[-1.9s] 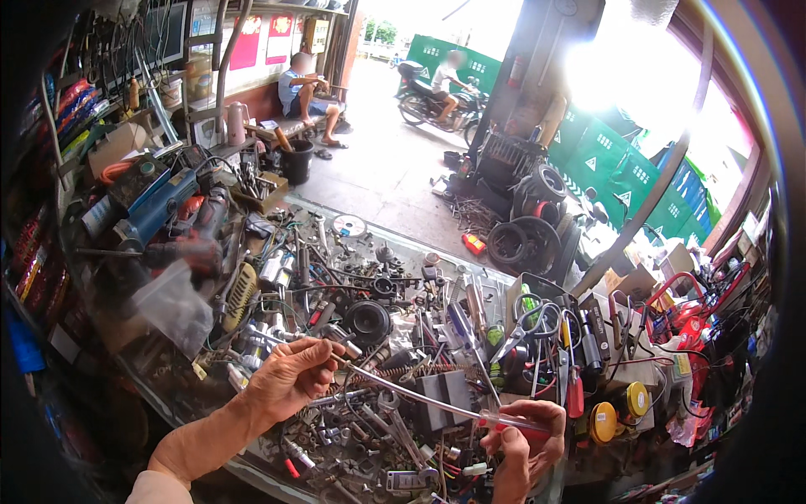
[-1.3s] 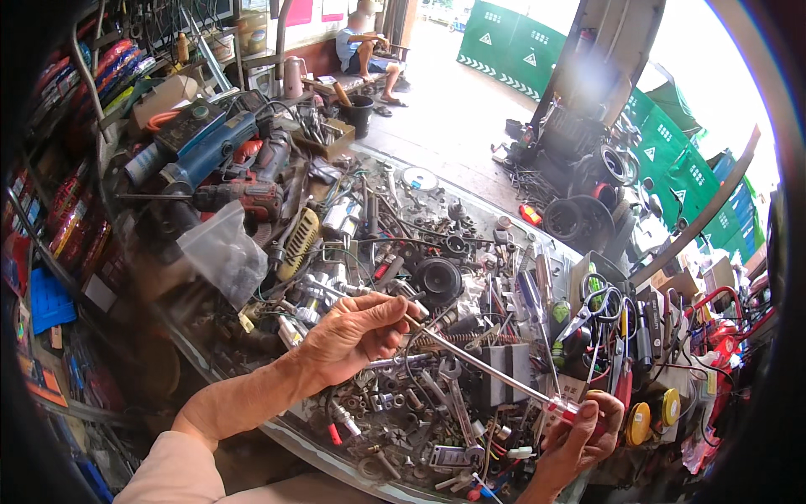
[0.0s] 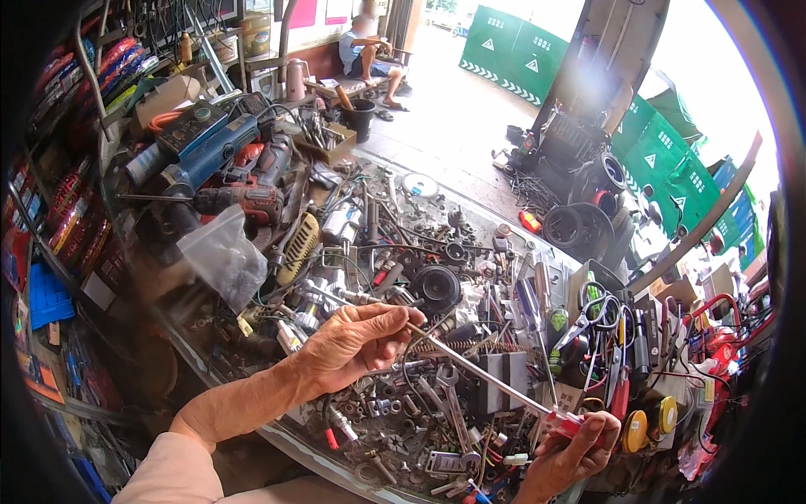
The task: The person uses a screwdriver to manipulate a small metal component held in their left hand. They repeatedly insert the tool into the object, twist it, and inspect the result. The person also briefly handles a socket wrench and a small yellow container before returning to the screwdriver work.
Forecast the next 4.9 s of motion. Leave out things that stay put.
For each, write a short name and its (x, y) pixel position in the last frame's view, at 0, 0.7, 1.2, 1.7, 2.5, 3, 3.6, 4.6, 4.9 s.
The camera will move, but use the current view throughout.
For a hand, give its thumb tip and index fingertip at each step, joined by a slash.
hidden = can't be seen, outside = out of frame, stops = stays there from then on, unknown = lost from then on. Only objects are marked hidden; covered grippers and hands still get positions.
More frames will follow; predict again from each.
long red-handled screwdriver: (504, 386) (498, 377) (500, 379) (505, 378) (515, 388) (522, 400) outside (497, 477) (496, 481)
small brass-coloured metal component: (407, 324) (398, 311) (401, 314) (407, 316) (409, 326) (408, 347) (422, 334) (433, 346) (435, 348)
left hand: (396, 310)/(418, 319) (384, 298)/(391, 305) (385, 301)/(392, 308) (392, 308)/(407, 306) (392, 314)/(406, 313) (397, 330)/(402, 331) (410, 336)/(419, 327) (415, 350)/(433, 330) (419, 357)/(436, 330)
right hand: (599, 416)/(588, 417) (584, 415)/(582, 407) (585, 412)/(585, 406) (596, 404)/(584, 409) (595, 410)/(598, 401) (609, 403)/(603, 403) unknown

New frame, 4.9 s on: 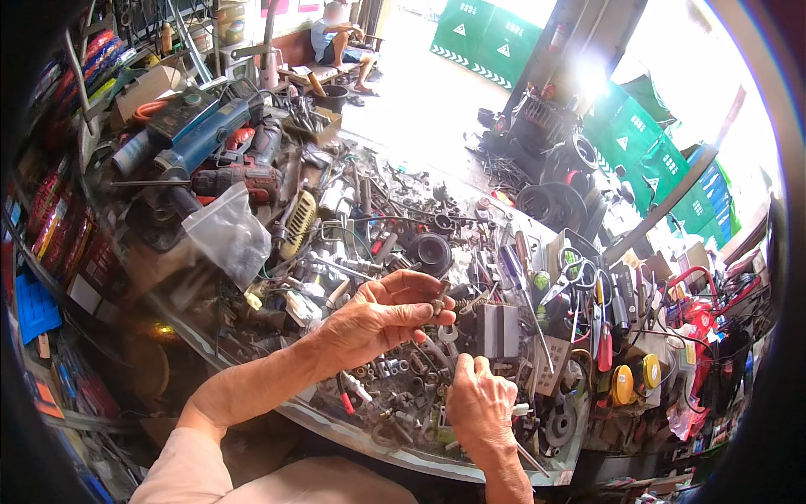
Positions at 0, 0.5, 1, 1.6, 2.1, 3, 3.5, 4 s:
long red-handled screwdriver: (504, 431) (501, 433) (509, 429) (476, 438) (476, 429) (463, 417) (460, 419) (453, 424)
small brass-coloured metal component: (440, 301) (438, 311) (451, 314) (445, 323) (447, 331) (450, 308) (447, 308) (436, 311)
silver open-ended wrench: (458, 370) (458, 376) (474, 399) (444, 397) (446, 388) (446, 368) (441, 369) (432, 374)
left hand: (427, 310)/(438, 286) (429, 316)/(442, 293) (428, 321)/(443, 304) (421, 322)/(437, 310) (424, 329)/(442, 316) (426, 307)/(448, 301) (428, 309)/(445, 301) (423, 311)/(434, 306)
right hand: (463, 386)/(468, 376) (462, 387)/(470, 378) (474, 406)/(484, 403) (448, 399)/(448, 402) (450, 391)/(450, 392) (452, 363)/(451, 370) (446, 360)/(444, 366) (434, 366)/(434, 369)

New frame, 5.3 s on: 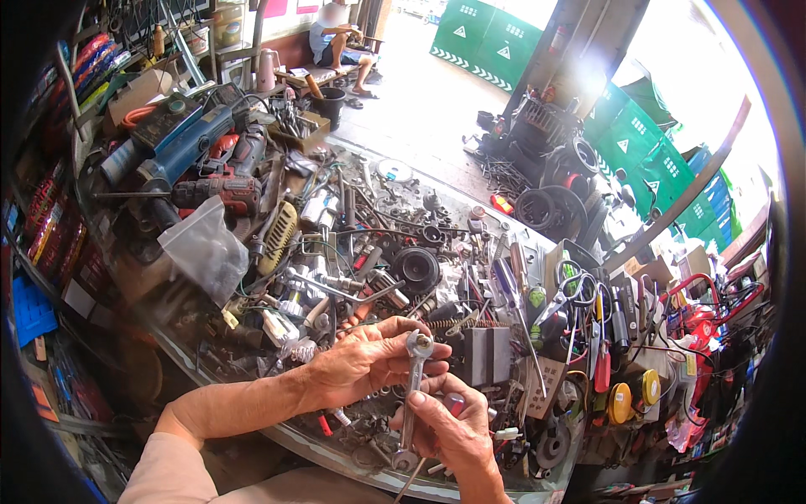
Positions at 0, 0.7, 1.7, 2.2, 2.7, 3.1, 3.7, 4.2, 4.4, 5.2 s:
long red-handled screwdriver: (428, 451) (434, 452) (436, 453) (438, 452) (440, 451) (436, 451) (427, 454) (463, 440) stops
small brass-coloured metal component: (423, 340) (426, 339) (424, 337) (422, 335) (428, 337) (427, 338) (422, 332) (467, 305) (466, 309) (464, 314)
silver open-ended wrench: (411, 402) (417, 403) (418, 404) (420, 402) (421, 401) (417, 402) (410, 400) (462, 373) (458, 373) (454, 381)
left hand: (410, 335)/(429, 332) (411, 335)/(426, 338) (409, 333)/(422, 343) (407, 335)/(424, 332) (408, 342)/(420, 330) (406, 341)/(420, 331) (404, 335)/(420, 328) (453, 311)/(465, 307) (451, 313)/(460, 305) (450, 318)/(456, 309)
right hand: (419, 394)/(417, 395) (423, 393)/(421, 395) (423, 397)/(422, 399) (425, 393)/(423, 397) (427, 395)/(426, 397) (422, 394)/(420, 397) (417, 390)/(414, 395) (474, 358)/(467, 366) (470, 360)/(463, 367) (465, 369)/(457, 375)

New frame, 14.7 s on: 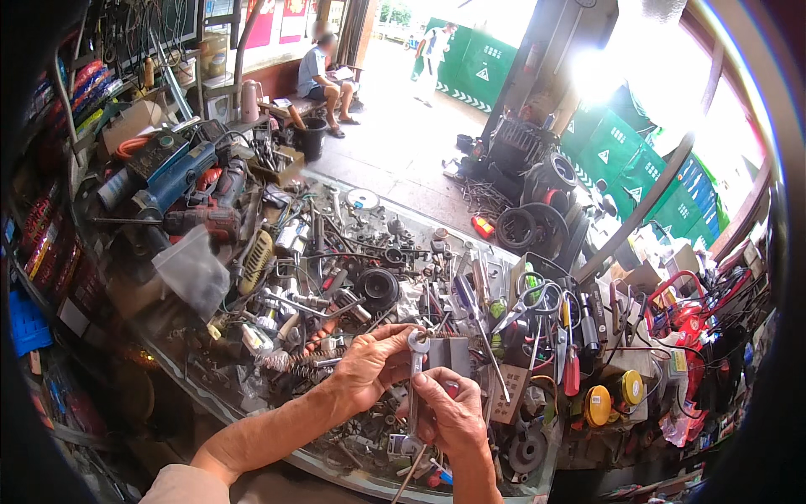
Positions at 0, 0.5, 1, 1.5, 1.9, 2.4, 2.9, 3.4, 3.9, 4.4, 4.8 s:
long red-handled screwdriver: (423, 447) (425, 445) (426, 443) (418, 447) (415, 450) (418, 452) (508, 440) (562, 416) (520, 398) (523, 400) (524, 409)
small brass-coloured metal component: (422, 336) (422, 337) (426, 334) (419, 338) (421, 337) (418, 342) (425, 350) (431, 355) stops
silver open-ended wrench: (414, 393) (414, 392) (417, 388) (406, 392) (400, 392) (392, 398) (400, 399) stops
left hand: (407, 334)/(416, 329) (409, 336)/(417, 331) (406, 332)/(420, 332) (415, 343)/(417, 337) (413, 343)/(417, 336) (413, 345)/(417, 340) (422, 353)/(428, 346) (429, 359)/(435, 353) (431, 359)/(437, 356) unknown
right hand: (424, 374)/(413, 387) (425, 374)/(413, 386) (427, 371)/(414, 376) (414, 376)/(402, 377) (410, 378)/(397, 384) (404, 381)/(397, 386) (529, 364)/(513, 371) (691, 441)/(654, 419) (653, 385)/(593, 395) (654, 400)/(604, 388) (654, 421)/(616, 387)

